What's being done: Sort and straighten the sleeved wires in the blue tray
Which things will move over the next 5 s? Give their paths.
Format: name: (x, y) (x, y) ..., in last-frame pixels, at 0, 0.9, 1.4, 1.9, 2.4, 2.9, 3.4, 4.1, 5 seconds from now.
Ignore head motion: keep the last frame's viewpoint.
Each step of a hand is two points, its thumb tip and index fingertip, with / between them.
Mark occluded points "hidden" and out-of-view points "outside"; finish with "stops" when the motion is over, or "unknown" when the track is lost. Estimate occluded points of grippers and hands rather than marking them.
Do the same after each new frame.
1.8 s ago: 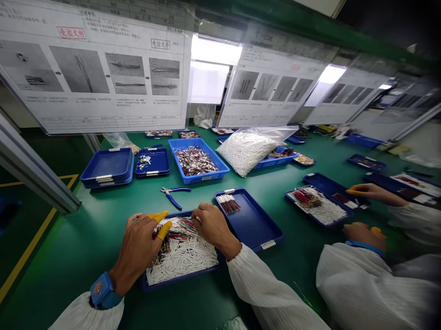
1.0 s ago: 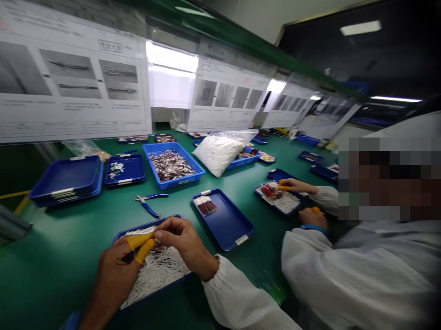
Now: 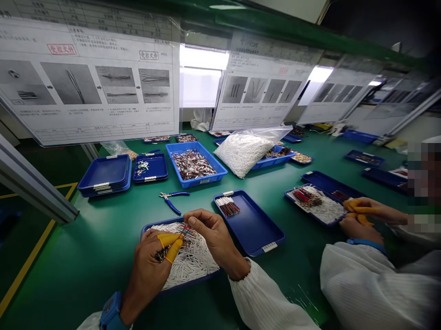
bundle of red and black wires: (163, 253) (166, 254) (159, 246) (158, 245) (159, 246) (159, 247) (159, 248) (162, 249) (163, 251)
thin red and black wire: (185, 230) (182, 234) (176, 230) (174, 227) (176, 228) (176, 228) (176, 229) (180, 230) (181, 232)
left hand: (181, 242)/(184, 238) (183, 245)/(186, 247) (174, 239)/(176, 237) (173, 236)/(176, 235) (177, 238)/(178, 236) (177, 239)/(178, 236) (177, 239)/(178, 236) (181, 241)/(183, 238) (181, 242)/(184, 241)
right hand: (189, 218)/(185, 217) (192, 216)/(193, 221) (203, 241)/(205, 243) (197, 220)/(197, 226) (203, 210)/(202, 212) (204, 210)/(202, 212) (197, 216)/(195, 217) (200, 213)/(198, 212) (200, 212)/(195, 210)

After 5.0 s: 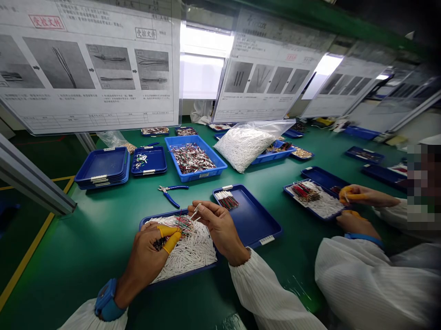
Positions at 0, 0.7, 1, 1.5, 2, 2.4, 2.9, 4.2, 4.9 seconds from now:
bundle of red and black wires: (161, 243) (164, 247) (163, 246) (157, 241) (161, 244) (161, 246) (161, 245) (159, 246) (159, 232)
thin red and black wire: (178, 225) (184, 229) (183, 228) (177, 222) (178, 223) (179, 221) (179, 222) (175, 228) (234, 198)
short white sleeve: (194, 214) (192, 215) (186, 217) (180, 220) (177, 228) (176, 231) (175, 230) hidden (231, 193)
left hand: (179, 234)/(182, 233) (183, 243)/(183, 247) (182, 240)/(185, 237) (175, 232)/(178, 230) (178, 236)/(182, 231) (176, 237)/(181, 232) (175, 235)/(179, 232) (165, 239)/(164, 252) (164, 230)/(161, 234)
right hand: (199, 205)/(193, 203) (193, 211)/(188, 211) (193, 212)/(186, 204) (189, 216)/(183, 208) (179, 225)/(179, 225) (178, 228)/(179, 229) (177, 227)/(178, 231) (188, 221)/(180, 222) (241, 197)/(238, 199)

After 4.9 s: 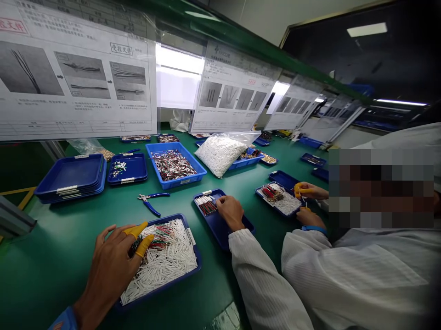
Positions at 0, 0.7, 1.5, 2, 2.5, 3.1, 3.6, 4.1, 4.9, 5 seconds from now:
bundle of red and black wires: (136, 245) (127, 246) (137, 251) (135, 260) (138, 265) (124, 249) (125, 251) (135, 255) stops
thin red and black wire: hidden hidden (159, 223) (157, 229) (159, 234) (147, 225) (151, 220) (158, 227) stops
short white sleeve: hidden hidden hidden hidden hidden hidden (159, 230) (174, 211) (170, 215) (169, 216)
left hand: (142, 242)/(139, 247) (135, 235)/(139, 229) (153, 239)/(157, 232) (153, 244)/(159, 245) (155, 248)/(163, 252) (137, 236)/(144, 237) (142, 236)/(148, 235) (153, 243)/(158, 240) stops
right hand: (219, 202)/(216, 203) (169, 226)/(166, 224) (156, 226)/(156, 228) (162, 219)/(160, 219) (158, 223)/(160, 225) (151, 272)/(148, 270) (159, 232)/(159, 236) (177, 210)/(176, 209) (170, 214)/(170, 213) (170, 215)/(169, 215)

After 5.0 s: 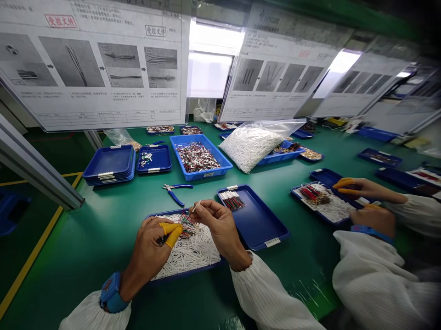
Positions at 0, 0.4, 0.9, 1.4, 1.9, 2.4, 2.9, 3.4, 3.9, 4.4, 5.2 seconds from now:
thin red and black wire: (183, 217) (185, 219) (185, 220) (185, 220) (186, 222) (190, 226) (187, 226) (184, 221) (185, 218) (184, 214) (179, 224)
short white sleeve: (195, 206) (202, 202) (200, 204) (198, 207) (201, 204) (198, 205) (187, 219) (182, 226) (181, 227) (181, 223) (223, 201)
left hand: (179, 231)/(184, 229) (182, 234)/(186, 234) (182, 234)/(187, 234) (182, 234)/(186, 234) (182, 236)/(187, 237) (186, 240)/(179, 253) (184, 239)/(187, 241) (183, 235)/(188, 235) (180, 233)/(185, 230) (177, 231)/(181, 227) (169, 232)/(167, 243)
right hand: (197, 206)/(195, 206) (203, 202)/(201, 200) (202, 203)/(200, 202) (200, 205)/(198, 205) (203, 202)/(199, 201) (200, 204)/(197, 204) (191, 215)/(187, 216) (183, 224)/(180, 222) (182, 224)/(182, 226) (184, 218)/(183, 231) (191, 218)/(182, 219)

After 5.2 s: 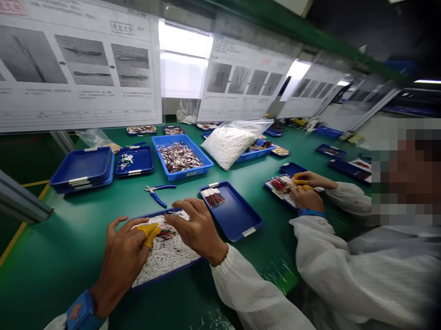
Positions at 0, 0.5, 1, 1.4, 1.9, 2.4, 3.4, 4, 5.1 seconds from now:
bundle of red and black wires: (141, 240) (141, 233) (141, 231) (140, 233) (147, 241) (146, 244) (149, 246) (144, 240) (144, 241)
thin red and black wire: (161, 225) (221, 195) (220, 196) hidden hidden hidden hidden hidden hidden
thin red and black wire: hidden hidden hidden hidden (166, 214) (167, 223) (168, 227) (162, 222) (162, 219)
short white sleeve: (205, 198) (218, 190) (218, 191) hidden hidden hidden hidden hidden hidden
left hand: (151, 234)/(149, 246) (149, 228)/(145, 235) (150, 225)/(149, 226) (149, 226)/(146, 234) (167, 230)/(166, 221) (164, 234)/(169, 232) (164, 237)/(166, 243) (159, 233)/(159, 239) (160, 231)/(163, 230)
right hand: (173, 218)/(163, 220) (228, 191)/(225, 192) (222, 189)/(218, 188) (179, 214)/(177, 215) (167, 213)/(166, 214) (171, 212)/(175, 218) (177, 205)/(179, 208) (179, 213)/(182, 214) (180, 201)/(183, 201)

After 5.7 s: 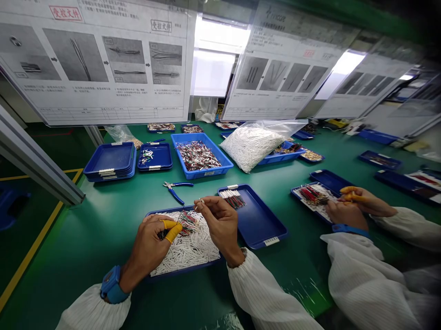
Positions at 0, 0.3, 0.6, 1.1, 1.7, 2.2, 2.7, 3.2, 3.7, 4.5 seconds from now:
thin red and black wire: (181, 214) (180, 214) (181, 214) (181, 214) (183, 217) (183, 219) (183, 219) (184, 220) (184, 220) (186, 223)
short white sleeve: (200, 204) (200, 203) (200, 203) (197, 205) (200, 202) (198, 202) (201, 203) (196, 205) (196, 205) (192, 208)
right hand: (198, 203)/(200, 202) (199, 203)/(201, 201) (199, 202)/(201, 201) (197, 204)/(197, 201) (202, 199)/(198, 198) (198, 202)/(197, 202) (201, 201)/(200, 201) (198, 203)/(197, 203) (199, 204)/(197, 203) (192, 208)/(188, 210)

